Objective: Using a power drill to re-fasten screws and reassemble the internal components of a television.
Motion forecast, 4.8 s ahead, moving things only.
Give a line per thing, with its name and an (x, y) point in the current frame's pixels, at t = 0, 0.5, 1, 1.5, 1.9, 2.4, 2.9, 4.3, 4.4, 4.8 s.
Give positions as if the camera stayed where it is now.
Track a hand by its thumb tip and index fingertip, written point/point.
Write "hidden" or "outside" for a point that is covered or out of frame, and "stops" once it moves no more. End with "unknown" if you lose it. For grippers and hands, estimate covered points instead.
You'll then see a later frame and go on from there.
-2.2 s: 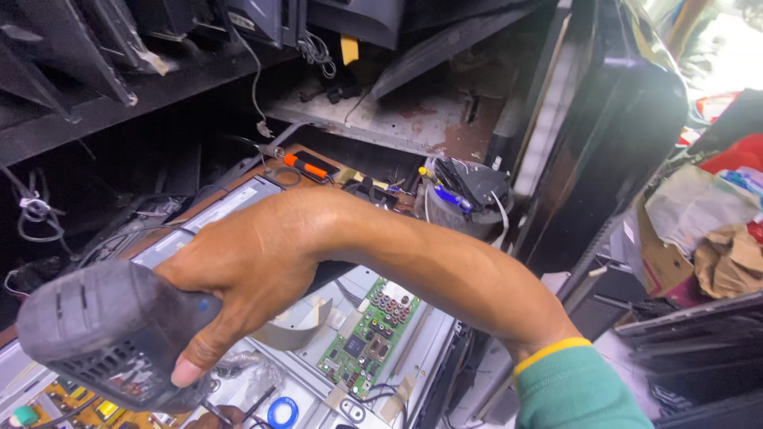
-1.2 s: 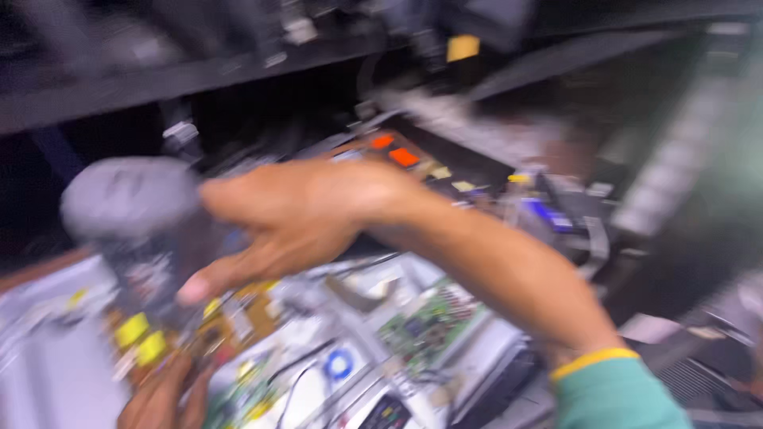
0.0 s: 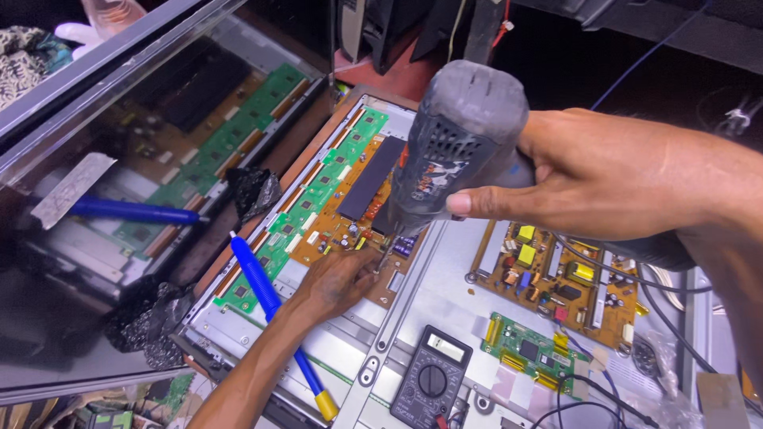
dark gray power drill: (459, 149) (506, 153) (496, 132) (497, 112) (536, 91) (530, 85) (486, 117) (534, 143) (538, 131) (520, 163)
left hand: (371, 284)/(380, 274) (402, 290)/(407, 279) (393, 277)/(397, 262) (386, 265)/(394, 232) (363, 254)/(365, 227) (355, 270)/(343, 216) (282, 217)/(294, 195) (346, 246)/(354, 226) (347, 247)/(352, 226) (404, 288)/(406, 248)
right hand: (461, 216)/(458, 204) (501, 215)/(481, 198) (492, 195)/(470, 185) (492, 176)/(521, 195) (526, 146)/(549, 173) (522, 140)/(524, 151) (486, 179)/(467, 166) (530, 207)/(512, 200) (535, 206)/(497, 190) (522, 216)/(501, 209)

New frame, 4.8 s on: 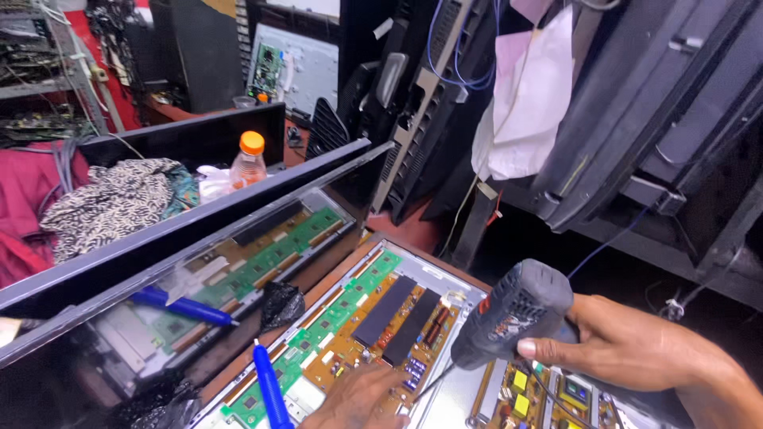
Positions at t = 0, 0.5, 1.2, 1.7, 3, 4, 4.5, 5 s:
dark gray power drill: (519, 316) (508, 317) (510, 311) (516, 310) (519, 267) (526, 246) (527, 237) (521, 239)
left hand: (410, 422)/(412, 382) (413, 419)/(417, 403) (410, 408)/(419, 391) (411, 403)/(410, 396) (374, 401)/(351, 398) (349, 418)/(314, 400) (347, 418)/(313, 402) outside/(358, 418)
right hand: (522, 355)/(506, 349) (516, 359)/(497, 349) (514, 354)/(510, 358) (517, 351)/(539, 366) (512, 310)/(517, 326) (520, 282)/(519, 287) (521, 271)/(515, 276) (510, 268)/(519, 281)

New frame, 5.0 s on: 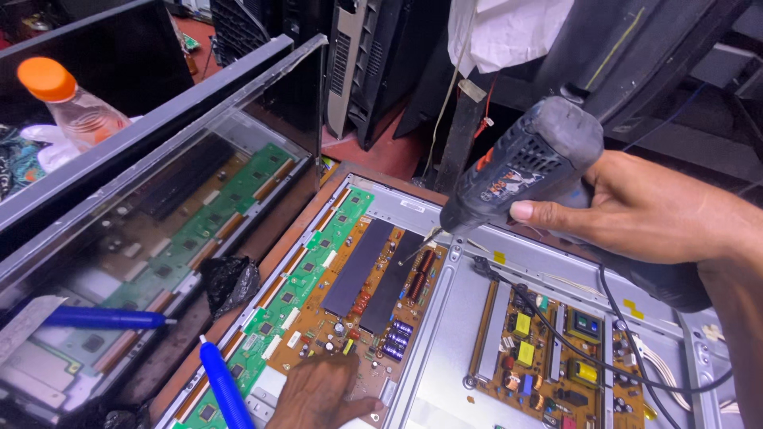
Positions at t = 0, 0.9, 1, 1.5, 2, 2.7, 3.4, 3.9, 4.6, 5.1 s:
dark gray power drill: (531, 169) (445, 162) (442, 162) (434, 159) (434, 156) (415, 141) (409, 149) (414, 149) (432, 170) (400, 150)
left hand: (379, 415)/(344, 392) (385, 424)/(375, 412) (382, 423)/(374, 414) (381, 427)/(372, 414) (381, 424)/(372, 411) (383, 428)/(372, 412) (381, 428)/(371, 410) (377, 403)/(360, 402) (393, 255)/(389, 248) (369, 267)/(382, 254)
right hand: (515, 216)/(528, 232) (440, 209)/(519, 187) (438, 208)/(514, 187) (430, 207)/(505, 178) (429, 202)/(485, 210) (411, 180)/(433, 194) (408, 205)/(409, 204) (417, 200)/(430, 202) (397, 213)/(443, 209) (370, 188)/(404, 191)

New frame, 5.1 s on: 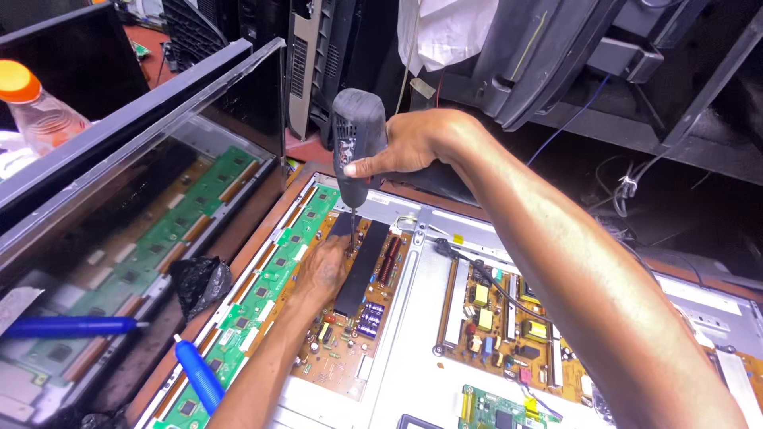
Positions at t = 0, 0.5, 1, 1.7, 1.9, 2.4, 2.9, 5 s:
dark gray power drill: (360, 143) (363, 148) (377, 175) outside outside outside outside hidden
left hand: (340, 260)/(351, 248) (341, 262)/(352, 248) (359, 254)/(357, 248) outside outside outside outside (313, 331)/(319, 297)
right hand: (335, 178)/(367, 181) (345, 178)/(372, 179) (361, 207)/(402, 200) outside outside outside outside unknown

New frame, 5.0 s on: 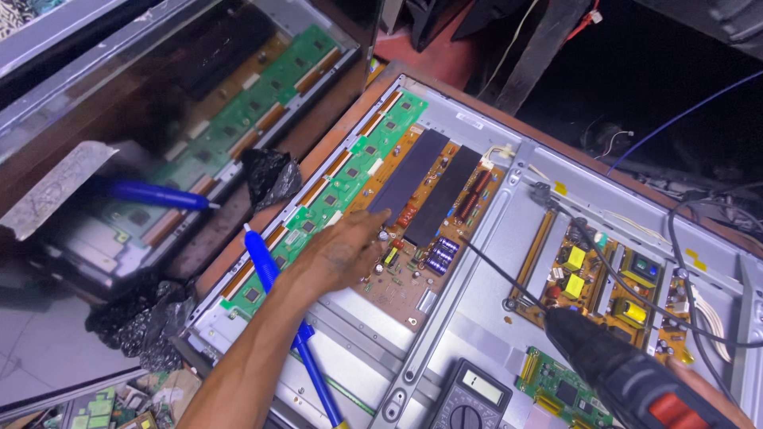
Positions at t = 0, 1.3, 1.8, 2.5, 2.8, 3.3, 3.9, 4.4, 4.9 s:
dark gray power drill: hidden (460, 313) (440, 301) (441, 305) (437, 300) (441, 308) (484, 311) (502, 302) (509, 292)
left hand: (382, 252)/(392, 218) (387, 246)/(377, 244) (400, 261)/(415, 232) (404, 259)/(422, 233) (401, 260)/(420, 228) (378, 244)/(380, 219) (359, 257)/(365, 225) (363, 256)/(364, 222) (360, 270)/(363, 227)

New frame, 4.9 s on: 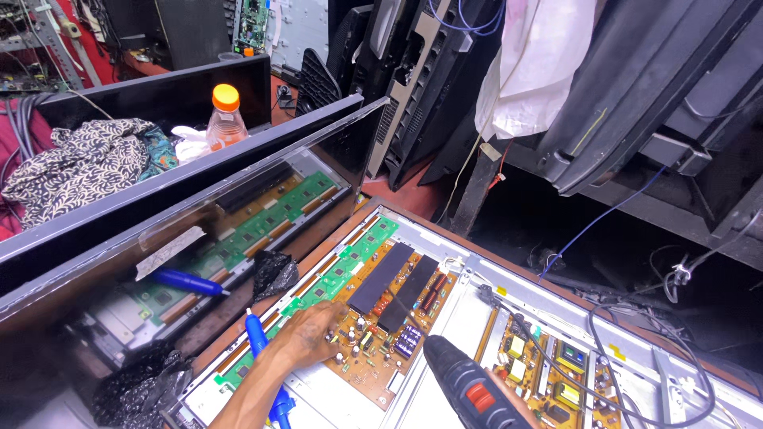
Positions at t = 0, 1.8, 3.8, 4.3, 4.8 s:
dark gray power drill: (473, 389) (470, 397) hidden hidden (526, 415)
left hand: (342, 356)/(346, 318) (359, 428)/(353, 379) (376, 404)/(374, 400) (351, 427)/(381, 405) (354, 421)/(354, 359)
right hand: (487, 364)/(453, 362) (492, 384)/(462, 380) unknown

